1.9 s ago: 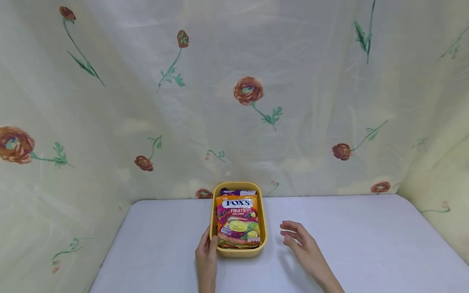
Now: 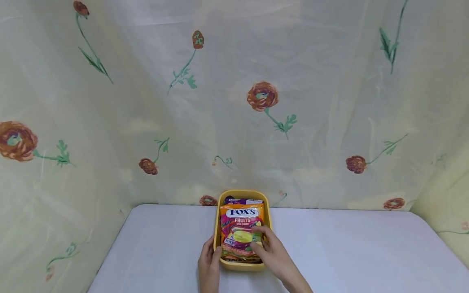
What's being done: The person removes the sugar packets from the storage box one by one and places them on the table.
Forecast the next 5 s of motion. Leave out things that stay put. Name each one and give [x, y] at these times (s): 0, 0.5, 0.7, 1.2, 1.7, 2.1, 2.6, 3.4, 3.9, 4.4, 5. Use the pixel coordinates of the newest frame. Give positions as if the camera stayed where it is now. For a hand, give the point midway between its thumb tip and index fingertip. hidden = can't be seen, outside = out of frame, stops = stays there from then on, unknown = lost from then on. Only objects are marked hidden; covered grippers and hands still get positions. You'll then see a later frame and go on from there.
orange Fox's Fruits candy packet: [243, 230] [237, 227] [239, 228] [239, 227] [249, 222] [250, 221] [259, 219] [277, 216] [284, 215] [291, 217] [292, 224]
left hand: [228, 231] [228, 231] [229, 231] [228, 238] [224, 242] stops
right hand: [259, 229] [258, 223] [260, 222] [259, 223] [269, 216] [271, 215] [280, 212] [298, 208] [304, 207] [312, 208] [311, 214]

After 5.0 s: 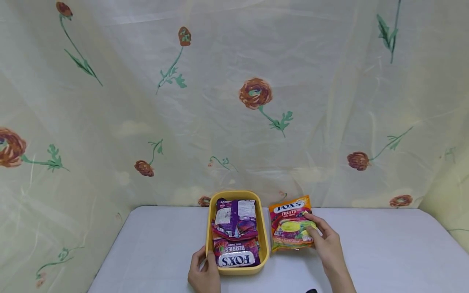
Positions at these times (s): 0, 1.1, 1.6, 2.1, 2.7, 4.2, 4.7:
right hand: [311, 213] [305, 228] [306, 228] [307, 228] [309, 228] [292, 220] [280, 219]

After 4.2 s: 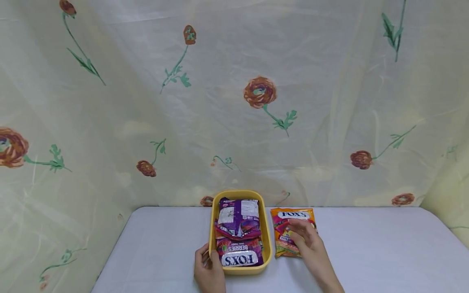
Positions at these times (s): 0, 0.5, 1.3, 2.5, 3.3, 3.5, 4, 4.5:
right hand: [296, 220] [283, 218] [265, 221] [254, 214] [260, 206] stops

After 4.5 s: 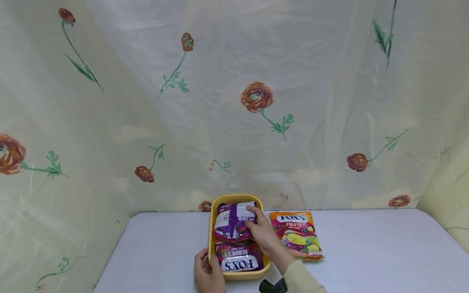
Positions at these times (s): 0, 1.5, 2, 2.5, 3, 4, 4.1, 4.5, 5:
purple candy packet with white label: [236, 221] [239, 220] [239, 222] [247, 227] [252, 229] [262, 225] [262, 225] [268, 224] [272, 223]
right hand: [255, 209] [259, 208] [259, 212] [266, 214] [275, 216] [284, 214] [285, 213] [289, 212] [294, 211]

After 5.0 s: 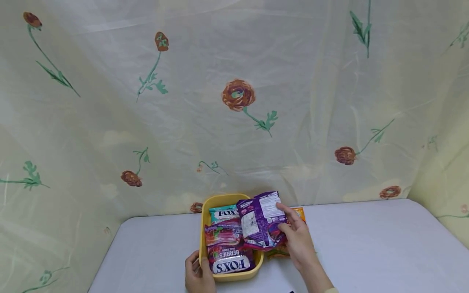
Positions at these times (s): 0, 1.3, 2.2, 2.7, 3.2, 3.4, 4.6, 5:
purple candy packet with white label: [263, 221] [280, 216] [292, 215] [302, 214] [307, 215] [309, 215] [321, 221] [323, 225]
right hand: [284, 209] [302, 205] [313, 203] [323, 203] [328, 203] [330, 204] [340, 209] [341, 213]

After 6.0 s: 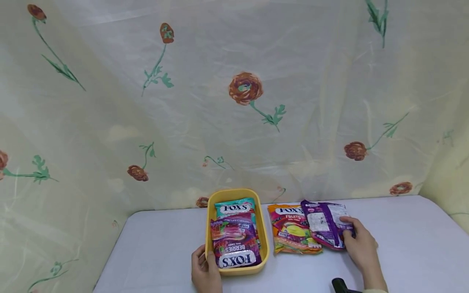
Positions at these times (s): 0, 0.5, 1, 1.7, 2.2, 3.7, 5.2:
right hand: [346, 218] [346, 218] [345, 204] [316, 201] [298, 203] [273, 212] [246, 222]

